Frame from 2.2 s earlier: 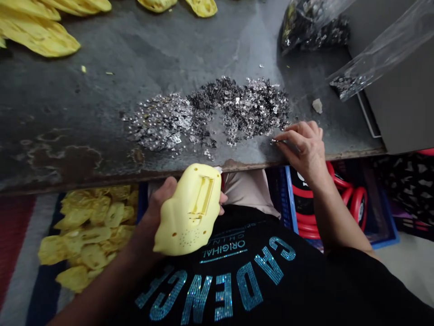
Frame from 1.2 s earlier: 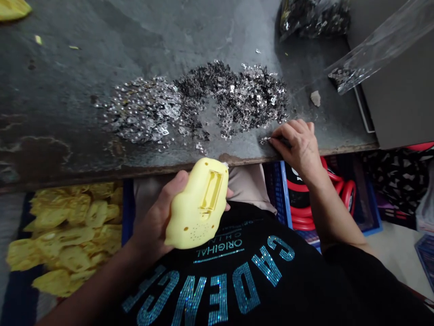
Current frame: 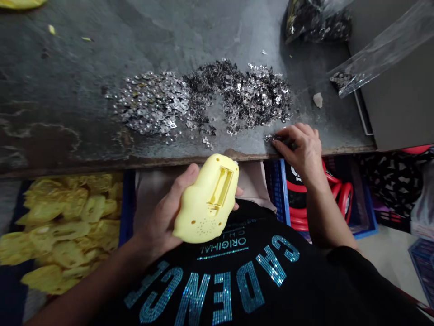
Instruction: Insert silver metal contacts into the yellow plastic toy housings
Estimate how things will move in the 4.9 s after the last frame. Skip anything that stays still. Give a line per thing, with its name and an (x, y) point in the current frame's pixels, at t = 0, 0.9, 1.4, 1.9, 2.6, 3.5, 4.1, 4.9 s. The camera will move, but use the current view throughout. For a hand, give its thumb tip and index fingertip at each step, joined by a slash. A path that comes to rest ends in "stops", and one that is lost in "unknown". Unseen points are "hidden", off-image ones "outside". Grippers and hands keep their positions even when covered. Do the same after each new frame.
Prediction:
yellow plastic toy housing: (207, 200) (208, 218) (220, 213) (220, 217) (224, 216) (224, 223) (223, 218) (219, 225)
small silver metal contact: (269, 138) (225, 179) (223, 188) (227, 190) (231, 189) (235, 193) (231, 194) (231, 196)
left hand: (198, 162)/(233, 177) (210, 173)/(242, 198) (216, 178)/(248, 177) (220, 183)/(252, 188) (223, 176)/(257, 178) (231, 182)/(253, 197) (219, 178)/(254, 185) (217, 188)/(248, 195)
right hand: (277, 139)/(277, 138) (242, 185)/(230, 183) (243, 189)/(229, 193) (243, 189)/(238, 192) (246, 187)/(241, 192) (249, 188)/(243, 190) (251, 196)/(235, 192) (253, 193)/(237, 195)

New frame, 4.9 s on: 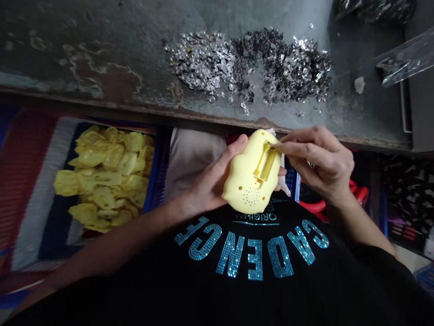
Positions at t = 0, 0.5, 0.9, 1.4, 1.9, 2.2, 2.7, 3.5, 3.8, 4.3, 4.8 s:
yellow plastic toy housing: (252, 173) (254, 174) (253, 177) (254, 179) (260, 167) (260, 169) (256, 166) (246, 170) (256, 175) (281, 166) (259, 155)
left hand: (260, 134)/(280, 154) (258, 134)/(279, 148) (264, 139)/(282, 160) (269, 141)/(282, 157) (263, 139)/(265, 129) (263, 149)/(256, 119) (251, 142)/(265, 136) (257, 138)/(263, 135) (267, 160)/(265, 135) (283, 191)/(287, 135) unknown
right hand: (284, 154)/(272, 149) (274, 161)/(264, 148) (278, 161)/(267, 153) (278, 157)/(266, 157) (270, 154)/(266, 120) (263, 156)/(262, 139) (262, 154)/(255, 134) (267, 154)/(257, 141) (264, 158)/(260, 139) (286, 157)/(296, 124) (274, 143)/(273, 127)

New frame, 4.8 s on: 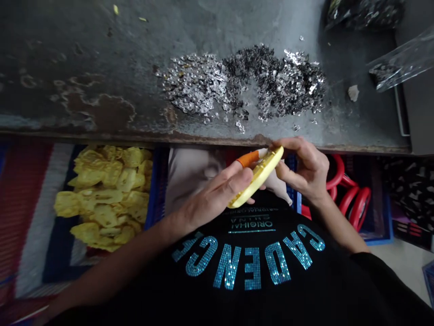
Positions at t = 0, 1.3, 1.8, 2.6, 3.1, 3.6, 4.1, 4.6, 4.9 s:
yellow plastic toy housing: (258, 177) (268, 198) (276, 202) (258, 191) (185, 160) (198, 164) (235, 176) (244, 185) (248, 190)
small silver metal contact: hidden hidden hidden hidden hidden (255, 136) (249, 156) (254, 172) (256, 176)
right hand: (272, 163)/(270, 149) (273, 190)/(286, 168) (281, 194)/(303, 176) (256, 181)/(257, 167) (255, 134)/(253, 136) (256, 131)/(256, 135) (247, 159)/(253, 160) (253, 175)/(258, 175) (253, 174)/(261, 179)

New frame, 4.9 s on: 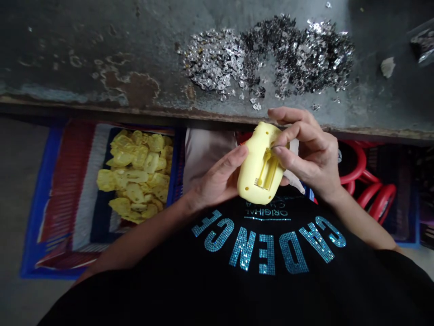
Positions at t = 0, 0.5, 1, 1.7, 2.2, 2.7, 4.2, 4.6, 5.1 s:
left hand: (251, 143)/(279, 140) (256, 143)/(282, 141) (257, 147)/(274, 141) (254, 146)/(279, 137) (245, 145)/(280, 139) (252, 152)/(281, 141) (255, 157)/(279, 143) (253, 155)/(276, 142) (257, 157)/(270, 136)
right hand: (268, 146)/(276, 153) (275, 148)/(280, 155) (275, 151)/(279, 157) (280, 162)/(265, 155) (276, 161)/(267, 154) (276, 164)/(264, 155) (281, 161)/(268, 157) (287, 160)/(270, 155) (276, 160)/(273, 137)

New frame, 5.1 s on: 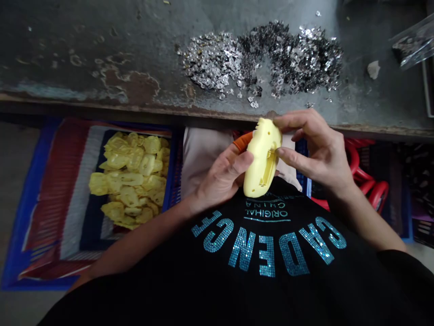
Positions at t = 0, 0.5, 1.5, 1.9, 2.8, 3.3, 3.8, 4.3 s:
yellow plastic toy housing: (262, 158) (270, 160) (275, 135) (254, 131) (227, 122) (233, 131) (240, 141) (243, 143)
small silver metal contact: hidden hidden hidden hidden (264, 103) (246, 114) (249, 125) (250, 126)
left hand: (255, 148)/(267, 132) (276, 166)/(267, 138) (272, 163)/(280, 131) (251, 154)/(249, 122) (207, 117)/(227, 108) (217, 114)/(245, 118) (222, 119)/(254, 127) (224, 120)/(262, 126)
right hand: (274, 154)/(270, 130) (273, 157)/(271, 118) (274, 147)/(289, 106) (263, 134)/(263, 92) (263, 103)/(266, 99) (254, 117)/(250, 118) (258, 131)/(251, 135) (264, 134)/(250, 132)

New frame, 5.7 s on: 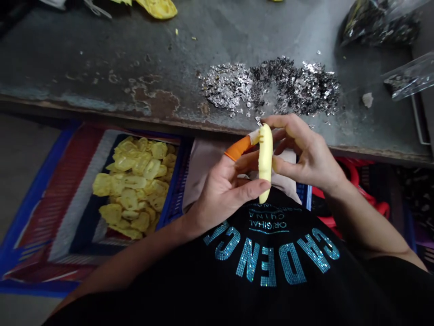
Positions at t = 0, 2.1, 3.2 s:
yellow plastic toy housing: hidden outside (240, 48)
bunch of yellow toy housings: hidden outside (184, 50)
right hand: (261, 164)/(258, 128) (227, 32)/(229, 9) (193, 26)/outside

